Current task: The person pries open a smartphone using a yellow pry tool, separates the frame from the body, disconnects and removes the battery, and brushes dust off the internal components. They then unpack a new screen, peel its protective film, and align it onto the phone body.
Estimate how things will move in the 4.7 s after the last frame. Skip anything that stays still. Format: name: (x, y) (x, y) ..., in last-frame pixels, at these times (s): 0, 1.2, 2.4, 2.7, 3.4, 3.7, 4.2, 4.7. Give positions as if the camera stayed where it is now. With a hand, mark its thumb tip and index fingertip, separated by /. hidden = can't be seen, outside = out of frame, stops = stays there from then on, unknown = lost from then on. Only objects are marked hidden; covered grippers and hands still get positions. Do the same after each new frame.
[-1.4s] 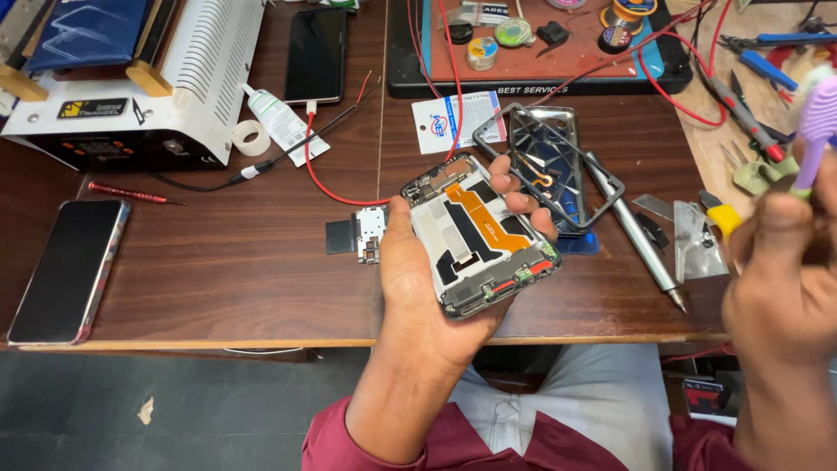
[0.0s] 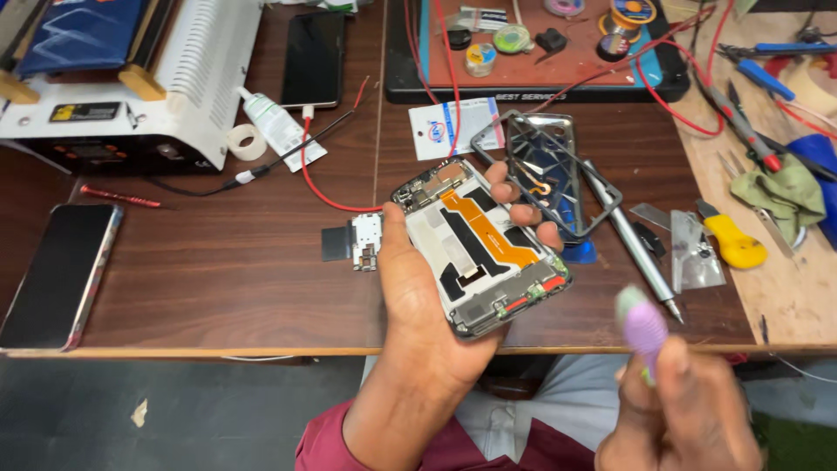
purple and green toothbrush: (650, 370) (560, 342) (513, 346) (518, 346) (502, 380) (700, 305) (642, 306) (647, 293)
opened smartphone body: (480, 249) (491, 252) (467, 254) (466, 255) (402, 217) hidden hidden hidden
left hand: (394, 200)/(503, 165) (398, 205)/(505, 173) (405, 206)/(507, 180) (402, 209)/(501, 180) (313, 213)/(479, 159) (416, 281)/(558, 250) (539, 439)/(542, 279) (537, 427)/(537, 289)
right hand: (613, 344)/(630, 302) (578, 369)/(579, 330) (542, 360)/(538, 322) (550, 364)/(542, 339) (586, 346)/(579, 301) (699, 325)/(697, 273) (679, 361)/(663, 300) (694, 356)/(663, 300)

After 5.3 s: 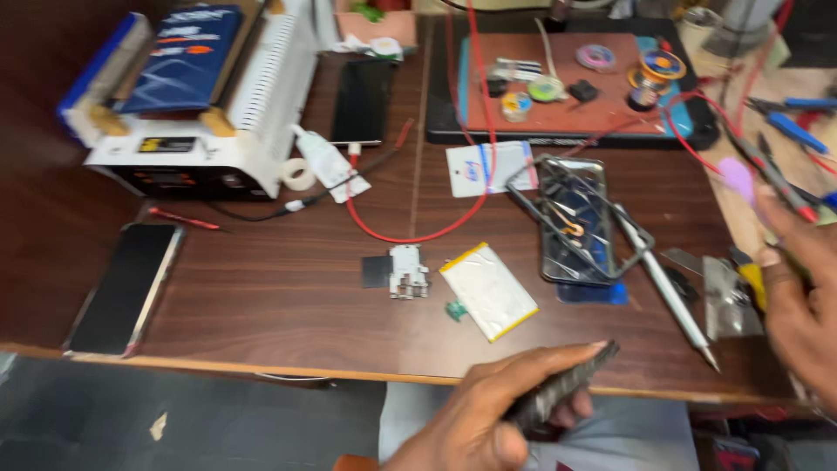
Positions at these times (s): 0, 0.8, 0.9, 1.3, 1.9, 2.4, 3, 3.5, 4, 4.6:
purple and green toothbrush: (761, 216) (734, 212) stops
opened smartphone body: (560, 389) hidden (548, 341) (495, 284) (512, 273) stops
blue JOSH screen package: (183, 59) (183, 59) (183, 59) (183, 59) (200, 28) (512, 363) (523, 362) (509, 337) (343, 268) (322, 283)
new phone screen with orange flex cable: hidden hidden hidden hidden hidden hidden hidden (615, 332) (685, 320) (542, 343)
small purple JOSH sticker: hidden hidden hidden hidden hidden hidden hidden hidden (626, 314) (532, 393)
left hand: (492, 436)/(582, 342) (448, 268)/(525, 255) (456, 265)/(507, 249) (241, 127)/(205, 94) (232, 58)/(144, 6) (481, 410)/(488, 327) (487, 411)/(498, 334) (469, 388)/(470, 304) (354, 304)/(329, 251) (484, 294)/(593, 315)
right hand: (773, 268)/(758, 225) (501, 380)/(548, 287) (515, 372)/(555, 292) (535, 281)/(531, 261) (554, 300)/(545, 277) (598, 354)/(585, 338) (597, 379)/(586, 353) (654, 335)/(640, 307) (776, 329)/(753, 287) (608, 323)/(627, 288)

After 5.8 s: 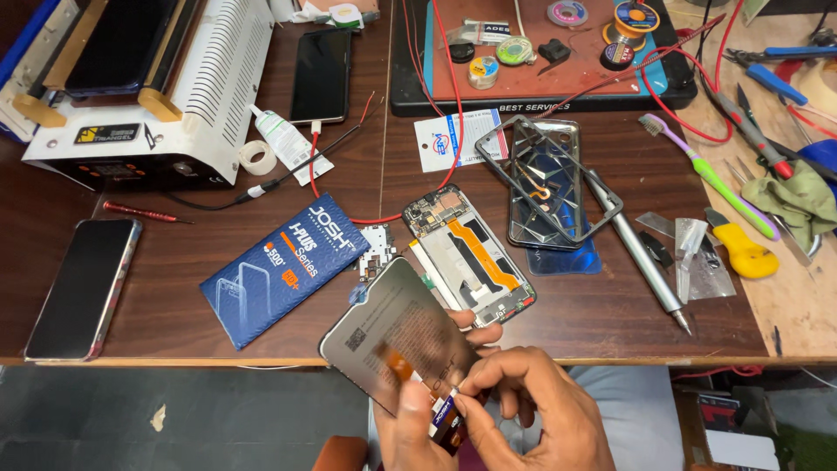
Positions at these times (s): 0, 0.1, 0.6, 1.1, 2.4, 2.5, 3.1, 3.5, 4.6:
new phone screen with orange flex cable: (403, 347) (402, 344) (412, 331) (413, 325) (472, 349) (473, 350) (479, 353) (474, 351) (489, 351)
small purple JOSH sticker: (443, 409) (446, 409) (458, 406) (454, 424) (506, 358) (508, 360) (510, 363) (506, 365) (503, 368)
left hand: (411, 373)/(429, 312) (433, 368)/(436, 312) (434, 346)/(454, 301) (429, 331)/(456, 296) (383, 355)/(501, 309) (379, 358)/(506, 308) (384, 365)/(499, 304) (389, 375)/(492, 301) (398, 346)/(511, 310)
right hand: (466, 404)/(486, 382) (468, 402)/(493, 381) (466, 412)/(517, 416) (471, 452)/outside (514, 361)/(566, 302) (514, 365)/(560, 276) (539, 342)/(570, 293) (537, 362)/(575, 328) (504, 394)/(578, 289)

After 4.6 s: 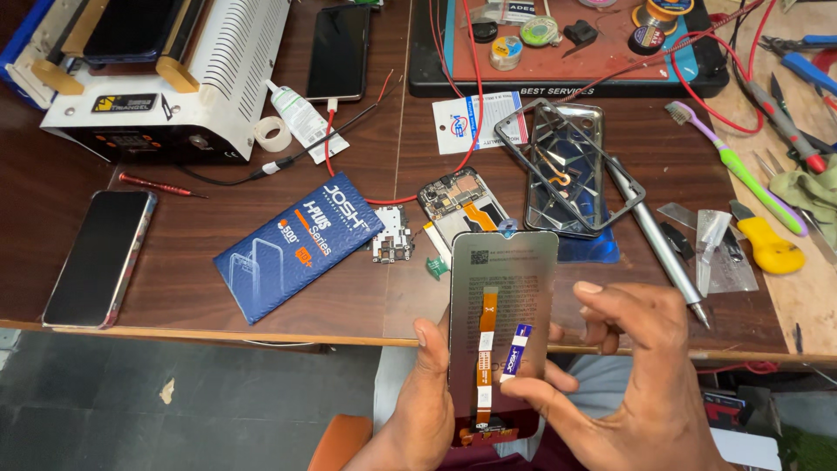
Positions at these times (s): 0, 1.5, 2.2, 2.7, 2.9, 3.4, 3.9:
opened smartphone body: (467, 212) (758, 240) (816, 274) (817, 277) (803, 288) (719, 307) (652, 279)
new phone screen with orange flex cable: (502, 336) (332, 263) (516, 299) (545, 299) (549, 288) (571, 296) (594, 291)
small purple JOSH sticker: (515, 353) (391, 258) (513, 265) hidden hidden hidden hidden
left hand: (412, 326)/(525, 297) (347, 356)/(357, 213) (555, 421)/(486, 246) (588, 421)/(518, 243) (589, 415)/(520, 233) (637, 407)/(552, 224) (648, 376)/(572, 222)
right hand: (515, 380)/(597, 277) (715, 355)/(726, 228) (750, 399)/(783, 242) (734, 400)/(780, 248) (703, 401)/(760, 250) (629, 426)/(677, 273) (602, 412)/(643, 281)

